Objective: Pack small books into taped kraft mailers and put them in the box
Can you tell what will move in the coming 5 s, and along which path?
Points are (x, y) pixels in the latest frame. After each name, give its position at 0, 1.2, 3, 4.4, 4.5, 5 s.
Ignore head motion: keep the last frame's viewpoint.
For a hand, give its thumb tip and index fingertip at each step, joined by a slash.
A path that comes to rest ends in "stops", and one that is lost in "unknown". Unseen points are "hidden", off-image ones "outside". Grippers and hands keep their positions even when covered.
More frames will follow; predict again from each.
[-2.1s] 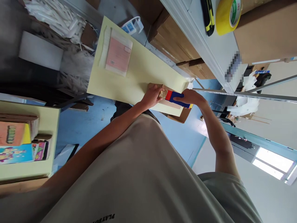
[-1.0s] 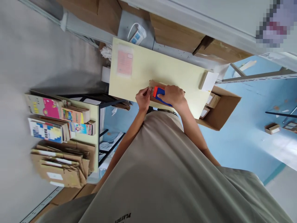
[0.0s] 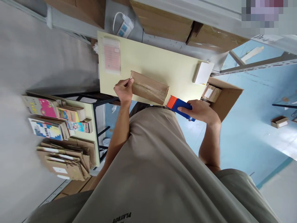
small kraft cardboard mailer box: (149, 88) (149, 88) (152, 85) (152, 86) (153, 85) (151, 82)
blue and orange tape dispenser: (180, 107) (179, 103) (187, 93) outside stops
left hand: (132, 77)/(133, 79) (132, 79)/(134, 81) (131, 75)/(129, 74) (140, 83)/(137, 79) (144, 84)/(139, 78) (133, 79)/(135, 81)
right hand: (177, 108)/(186, 115) (177, 103)/(183, 104) (186, 96)/(192, 99) (161, 89)/(173, 84) (162, 89)/(174, 85) (167, 91)/(172, 85)

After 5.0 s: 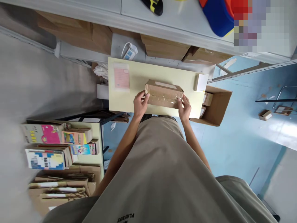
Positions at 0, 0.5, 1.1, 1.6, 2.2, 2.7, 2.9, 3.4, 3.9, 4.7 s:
small kraft cardboard mailer box: (164, 94) (160, 92) (162, 83) (162, 90) (162, 91) (162, 91) (162, 91) (162, 91) (162, 91) (165, 91)
pink book in clear sleeve: (122, 77) (122, 77) (122, 77) (122, 77) (122, 77) (121, 77) (122, 78) (116, 85) (163, 85) (161, 92)
left hand: (149, 93)/(149, 94) (146, 101)/(147, 99) (141, 85)/(144, 86) (141, 88)/(142, 90) (125, 88)/(124, 88) (121, 89)/(120, 85) (119, 90)/(121, 86) (113, 90)/(117, 89) (152, 86)/(152, 87) (150, 91)/(151, 83)
right hand: (180, 99)/(181, 93) (176, 102)/(174, 100) (183, 93)/(177, 91) (182, 93)/(178, 99) (168, 94)/(167, 89) (126, 87)/(128, 84) (126, 86)/(128, 86) (124, 95)/(125, 93) (165, 93)/(165, 93) (178, 96)/(180, 88)

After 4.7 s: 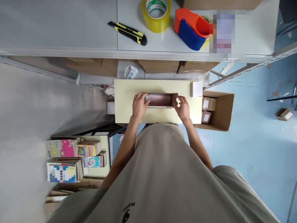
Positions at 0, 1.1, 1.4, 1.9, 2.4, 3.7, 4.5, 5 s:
blue and orange tape dispenser: (193, 30) (193, 30) (193, 30) (193, 30) (193, 30) (193, 30) (164, 72) (146, 103)
left hand: (148, 102)/(148, 95) (152, 108)/(150, 100) (154, 108)/(143, 94) (150, 106)/(148, 101) (146, 100)/(145, 101) (150, 72)/(149, 71) (156, 95)/(154, 91) (142, 114)/(144, 112)
right hand: (174, 103)/(175, 96) (169, 96)/(170, 90) (168, 96)/(171, 93) (168, 105)/(171, 102) (171, 101)/(171, 101) (186, 63)/(188, 52) (161, 81)/(166, 78) (140, 110)/(146, 106)

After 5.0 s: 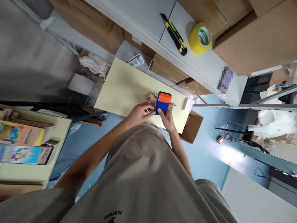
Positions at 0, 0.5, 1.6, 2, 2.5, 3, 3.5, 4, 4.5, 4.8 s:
small kraft cardboard mailer box: (155, 101) (155, 101) (155, 101) (155, 101) (156, 103) (158, 102) (160, 107) (163, 109) (166, 109) (162, 108)
blue and orange tape dispenser: (163, 103) (149, 112) (146, 111) (157, 105) (154, 101) (156, 102) (158, 105) (156, 108) (170, 111) (169, 110)
left hand: (158, 112)/(155, 111) (141, 104)/(145, 103) (139, 103)/(139, 105) (144, 94)/(142, 97) (147, 96)/(144, 98) (149, 97)/(147, 100) (153, 113)/(154, 96) (153, 111)/(156, 104) (152, 110)/(154, 105) (151, 110)/(150, 102)
right hand: (158, 108)/(158, 105) (144, 117)/(150, 114) (140, 112)/(151, 117) (149, 106)/(166, 113) (146, 100)/(164, 107) (149, 101)/(162, 108) (152, 107)/(165, 112) (151, 108)/(163, 113) (164, 112)/(174, 113) (164, 112)/(172, 111)

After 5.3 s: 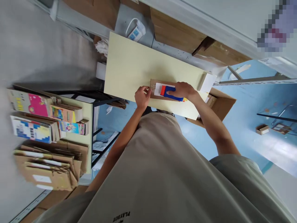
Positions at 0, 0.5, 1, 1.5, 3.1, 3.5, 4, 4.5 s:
small kraft cardboard mailer box: (164, 90) (165, 90) (163, 90) (158, 90) (157, 91) (161, 92) stops
blue and orange tape dispenser: (172, 93) (198, 99) (198, 98) (190, 100) (182, 102) (206, 78) outside outside
left hand: (150, 88)/(150, 89) (149, 87)/(149, 89) (148, 85)/(148, 87) (142, 85)/(142, 86) (142, 86)/(143, 87) (168, 68)/(173, 59) (225, 34)/outside (143, 86)/(140, 76)
right hand: (166, 94)/(173, 91) (191, 100)/(200, 102) (191, 100)/(199, 98) (184, 102)/(191, 99) (175, 104)/(178, 103) (204, 83)/(207, 85) (252, 1)/outside (185, 84)/(190, 76)

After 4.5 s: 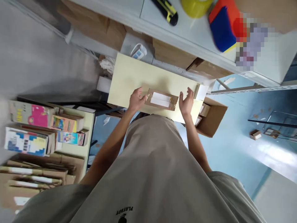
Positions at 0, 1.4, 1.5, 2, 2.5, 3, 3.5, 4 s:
small kraft cardboard mailer box: (161, 100) (160, 99) (161, 99) (166, 89) (163, 93) (170, 91) stops
left hand: (146, 96)/(144, 88) (149, 95)/(148, 95) (149, 95)/(148, 95) (146, 93)/(150, 91) (145, 98)/(147, 96) (169, 91)/(169, 87) (174, 92)/(174, 89) (174, 93)/(174, 90)
right hand: (183, 93)/(187, 86) (170, 104)/(171, 107) (171, 103)/(172, 106) (176, 102)/(177, 103) (175, 109)/(173, 107) (194, 94)/(203, 92) (193, 96)/(201, 94) (198, 97)/(199, 94)

